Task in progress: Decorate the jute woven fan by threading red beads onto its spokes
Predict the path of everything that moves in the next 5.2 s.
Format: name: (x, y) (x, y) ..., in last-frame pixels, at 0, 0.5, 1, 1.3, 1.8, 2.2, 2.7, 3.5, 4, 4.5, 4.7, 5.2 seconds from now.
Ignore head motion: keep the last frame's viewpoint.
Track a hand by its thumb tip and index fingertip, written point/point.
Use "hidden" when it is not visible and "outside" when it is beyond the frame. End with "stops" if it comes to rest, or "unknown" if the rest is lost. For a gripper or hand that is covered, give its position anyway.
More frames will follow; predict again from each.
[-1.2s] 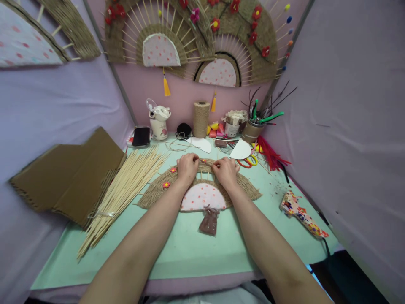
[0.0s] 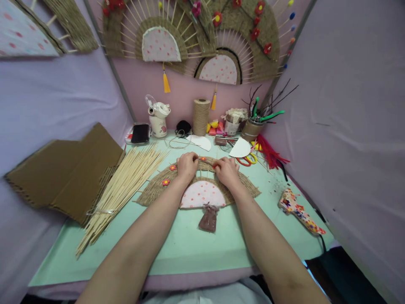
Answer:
left hand: (196, 159)/(198, 159) (199, 161)/(201, 159) (209, 166)/(213, 165) (208, 166)/(214, 164) (208, 166)/(214, 165) (208, 166)/(215, 165) (194, 158)/(200, 153) (197, 158)/(201, 157) (199, 159)/(198, 161) stops
right hand: (217, 166)/(212, 167) (221, 165)/(213, 165) (221, 165)/(215, 161) (220, 165)/(214, 157) (220, 165)/(215, 159) (221, 164)/(217, 157) (218, 165)/(214, 155) (213, 158)/(211, 161) (207, 160)/(207, 163) (211, 159)/(207, 161) (210, 160)/(207, 162) (207, 163)/(203, 162)

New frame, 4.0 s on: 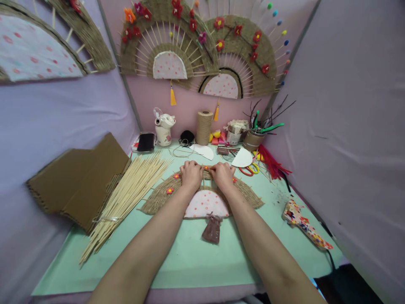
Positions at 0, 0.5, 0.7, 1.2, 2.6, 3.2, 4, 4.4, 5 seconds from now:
thin brown twig: (207, 170) (207, 170) (207, 170) (206, 170) hidden hidden (202, 171) stops
left hand: (203, 168)/(202, 169) (202, 170)/(202, 170) (202, 170)/(202, 170) (202, 170)/(202, 170) (204, 170)/(205, 170) (202, 168)/(206, 163) (194, 165)/(190, 162) stops
right hand: (211, 169)/(210, 172) (214, 168)/(210, 170) (213, 169)/(210, 171) (210, 172)/(207, 170) (211, 173)/(206, 171) (210, 173)/(207, 171) (212, 172)/(208, 171) (211, 174)/(203, 165) (212, 172)/(204, 169)

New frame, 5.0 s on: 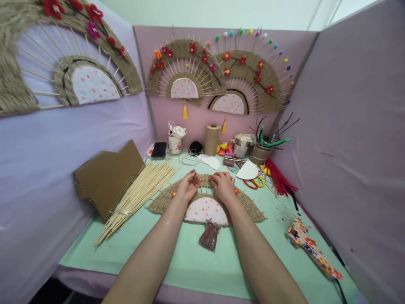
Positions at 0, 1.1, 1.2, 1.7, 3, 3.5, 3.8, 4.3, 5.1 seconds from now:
left hand: (196, 174)/(194, 170) (195, 174)/(193, 171) (195, 174)/(193, 171) (196, 174)/(193, 171) (196, 174)/(195, 172) (196, 174)/(195, 172) (199, 174)/(199, 172) (206, 177)/(206, 177) (208, 180)/(203, 175)
right hand: (216, 181)/(209, 177) (216, 182)/(210, 176) (216, 182)/(211, 177) (217, 181)/(212, 177) (215, 182)/(211, 180) (216, 181)/(211, 177) (211, 176)/(209, 170) (208, 176)/(207, 177) (206, 179)/(206, 175)

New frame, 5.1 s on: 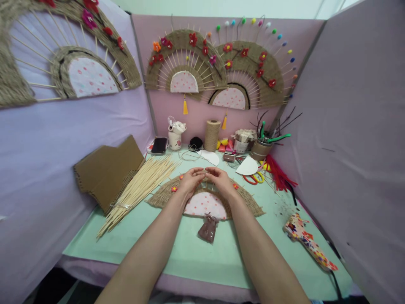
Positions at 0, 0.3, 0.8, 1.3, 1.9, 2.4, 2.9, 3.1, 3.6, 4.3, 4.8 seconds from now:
left hand: (207, 175)/(202, 170) (207, 173)/(205, 170) (205, 168)/(204, 170) (207, 171)/(200, 168) (205, 167)/(202, 168) (204, 171)/(200, 169) (203, 170)/(199, 170) (204, 170)/(201, 169) (205, 172)/(204, 171) (202, 166)/(204, 170) (205, 169)/(203, 170)

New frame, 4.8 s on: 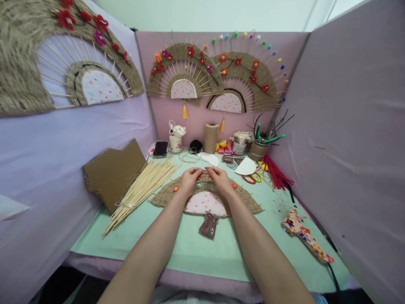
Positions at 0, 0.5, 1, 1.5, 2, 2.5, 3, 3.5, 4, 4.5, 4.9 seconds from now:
left hand: (204, 169)/(203, 170) (204, 169)/(202, 169) (205, 171)/(201, 167) (200, 166)/(198, 169) (195, 165)/(194, 173) (198, 171)/(198, 171) (203, 175)/(204, 173) (201, 173)/(202, 172) stops
right hand: (208, 169)/(204, 168) (205, 172)/(205, 171) (207, 171)/(207, 168) (210, 167)/(207, 168) (216, 164)/(212, 168) (216, 164)/(213, 168) (210, 176)/(207, 171) (212, 175)/(209, 170) (210, 176)/(208, 170) (210, 174)/(209, 174) (212, 171)/(208, 173)

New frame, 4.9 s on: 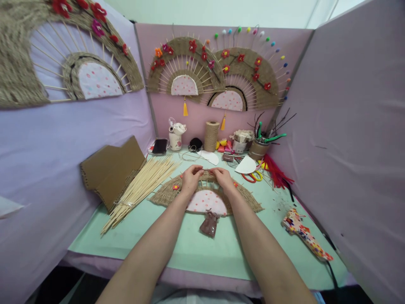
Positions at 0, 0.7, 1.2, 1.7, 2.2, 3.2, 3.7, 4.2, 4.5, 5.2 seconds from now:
left hand: (203, 171)/(203, 168) (205, 171)/(204, 169) (205, 170)/(204, 168) (208, 173)/(207, 172) (206, 168)/(204, 173) (206, 172)/(205, 169) (202, 168)/(203, 170) (198, 175)/(201, 170) (199, 175)/(202, 174) (196, 168)/(197, 167)

